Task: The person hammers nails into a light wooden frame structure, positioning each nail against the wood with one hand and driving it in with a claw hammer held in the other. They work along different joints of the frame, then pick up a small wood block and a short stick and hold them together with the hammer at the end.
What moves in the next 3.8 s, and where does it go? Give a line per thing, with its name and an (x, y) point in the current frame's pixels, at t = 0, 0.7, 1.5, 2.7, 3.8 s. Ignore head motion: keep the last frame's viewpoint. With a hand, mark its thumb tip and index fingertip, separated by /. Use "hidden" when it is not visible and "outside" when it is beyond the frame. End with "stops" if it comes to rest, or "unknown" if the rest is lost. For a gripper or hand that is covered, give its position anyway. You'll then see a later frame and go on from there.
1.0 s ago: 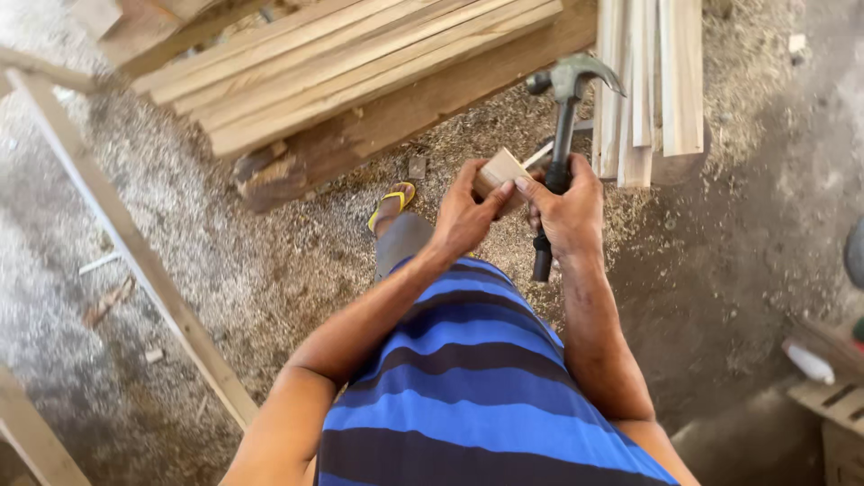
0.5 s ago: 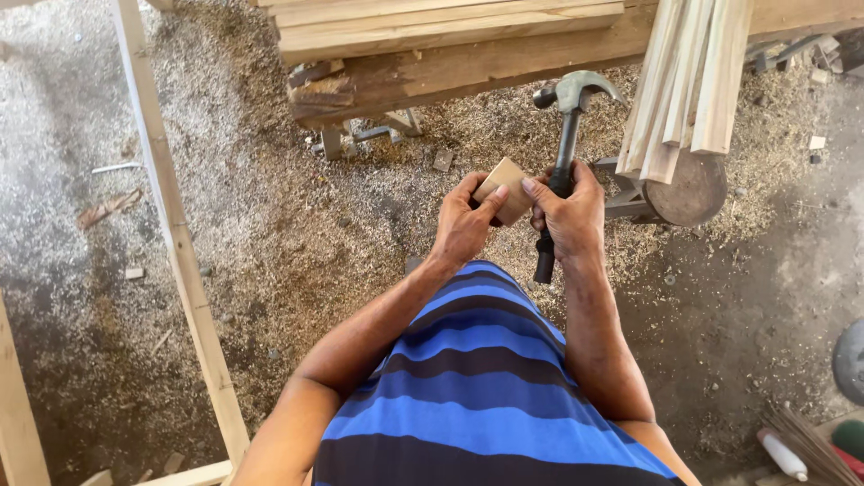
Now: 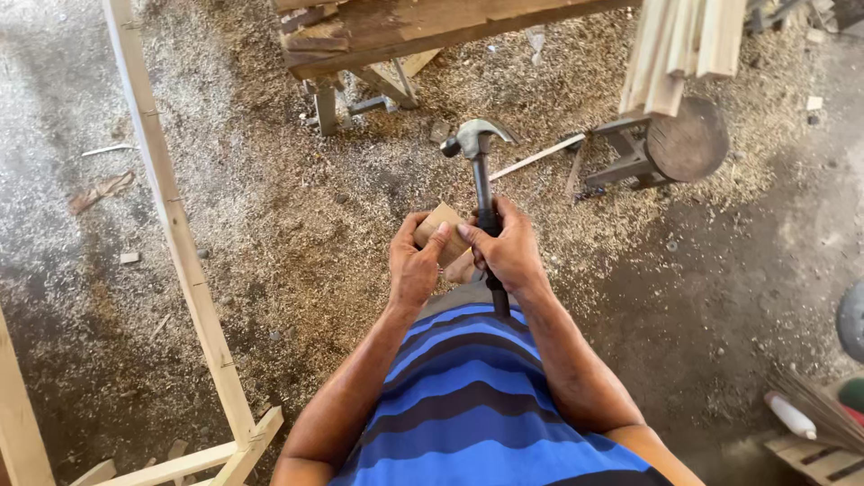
claw hammer with black handle: (485, 203) (703, 193) (850, 84) outside (482, 40)
small square wood block: (443, 232) (635, 221) (768, 99) outside (465, 128)
light wooden stick: hidden hidden hidden outside (396, 155)
left hand: (446, 222)/(444, 218) (611, 190)/(613, 192) outside outside (465, 221)/(428, 184)
right hand: (462, 225)/(475, 218) (659, 220)/(678, 208) (798, 98)/(816, 98) outside (485, 97)/(482, 69)

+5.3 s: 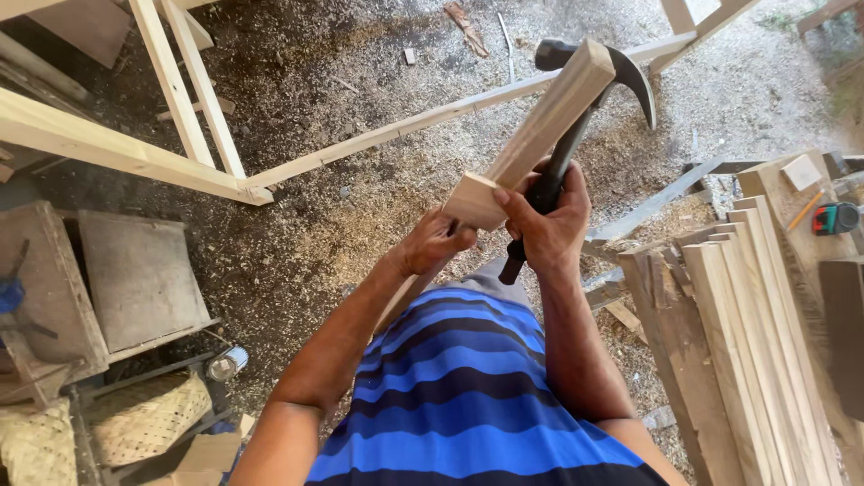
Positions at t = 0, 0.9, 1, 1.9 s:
claw hammer with black handle: (563, 146) (607, 58) (614, 50) outside
small square wood block: (475, 203) (514, 124) (521, 117) (446, 50)
light wooden stick: (497, 182) (543, 102) (551, 92) (483, 35)
left hand: (490, 227)/(497, 210) (514, 128)/(522, 163) (520, 122)/(528, 149) (449, 36)/(465, 94)
right hand: (501, 190)/(536, 170) (541, 110)/(575, 91) (549, 104)/(582, 84) (477, 52)/(517, 31)

